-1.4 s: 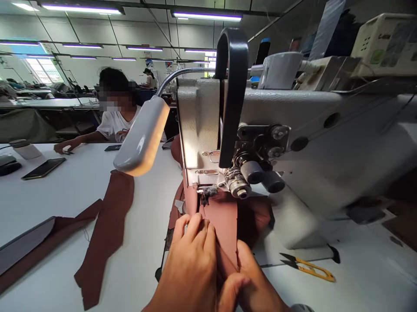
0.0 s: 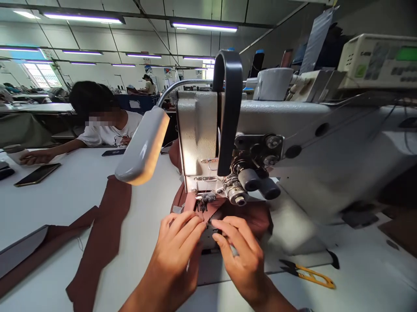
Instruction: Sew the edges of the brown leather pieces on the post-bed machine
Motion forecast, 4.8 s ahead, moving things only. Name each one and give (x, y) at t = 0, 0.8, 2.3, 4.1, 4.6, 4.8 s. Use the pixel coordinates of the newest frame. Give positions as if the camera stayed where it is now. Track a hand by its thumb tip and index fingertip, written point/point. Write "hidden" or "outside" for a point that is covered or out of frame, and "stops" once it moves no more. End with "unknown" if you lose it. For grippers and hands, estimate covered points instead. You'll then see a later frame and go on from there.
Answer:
brown stitched leather piece: (199, 206) (189, 200) (184, 193) (183, 201) stops
brown leather piece with grey backing: (29, 253) (29, 253) (29, 253) (113, 273) (117, 282) outside
left hand: (200, 241)/(213, 227) (194, 224)/(206, 221) (187, 219)/(201, 225) outside/(114, 293) unknown
right hand: (220, 235)/(212, 224) (208, 219)/(215, 205) (216, 200)/(213, 209) (101, 309)/outside (131, 268)/(140, 284) outside

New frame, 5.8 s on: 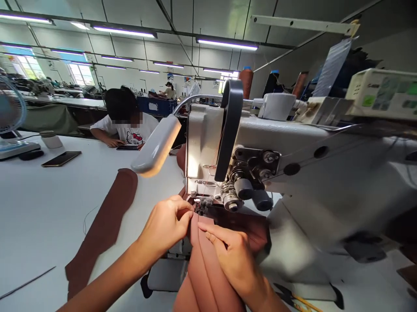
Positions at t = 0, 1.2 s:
left hand: (190, 213)/(195, 218) (187, 209)/(186, 221)

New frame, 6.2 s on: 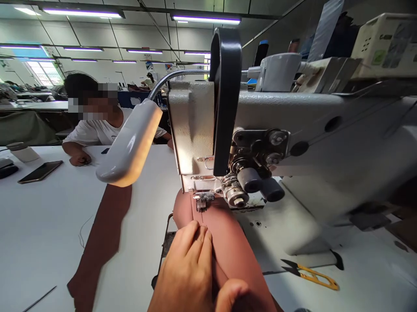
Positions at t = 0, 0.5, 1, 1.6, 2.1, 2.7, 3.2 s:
brown leather piece with grey backing: (222, 238) (220, 231) (215, 223) (208, 214) (204, 210) (201, 208) (197, 206)
left hand: (236, 286)/(212, 234) (231, 274)/(216, 242) (232, 266)/(218, 250) (223, 259)/(219, 241) (216, 255)/(217, 232) (197, 239)/(209, 229) (194, 230)/(206, 220)

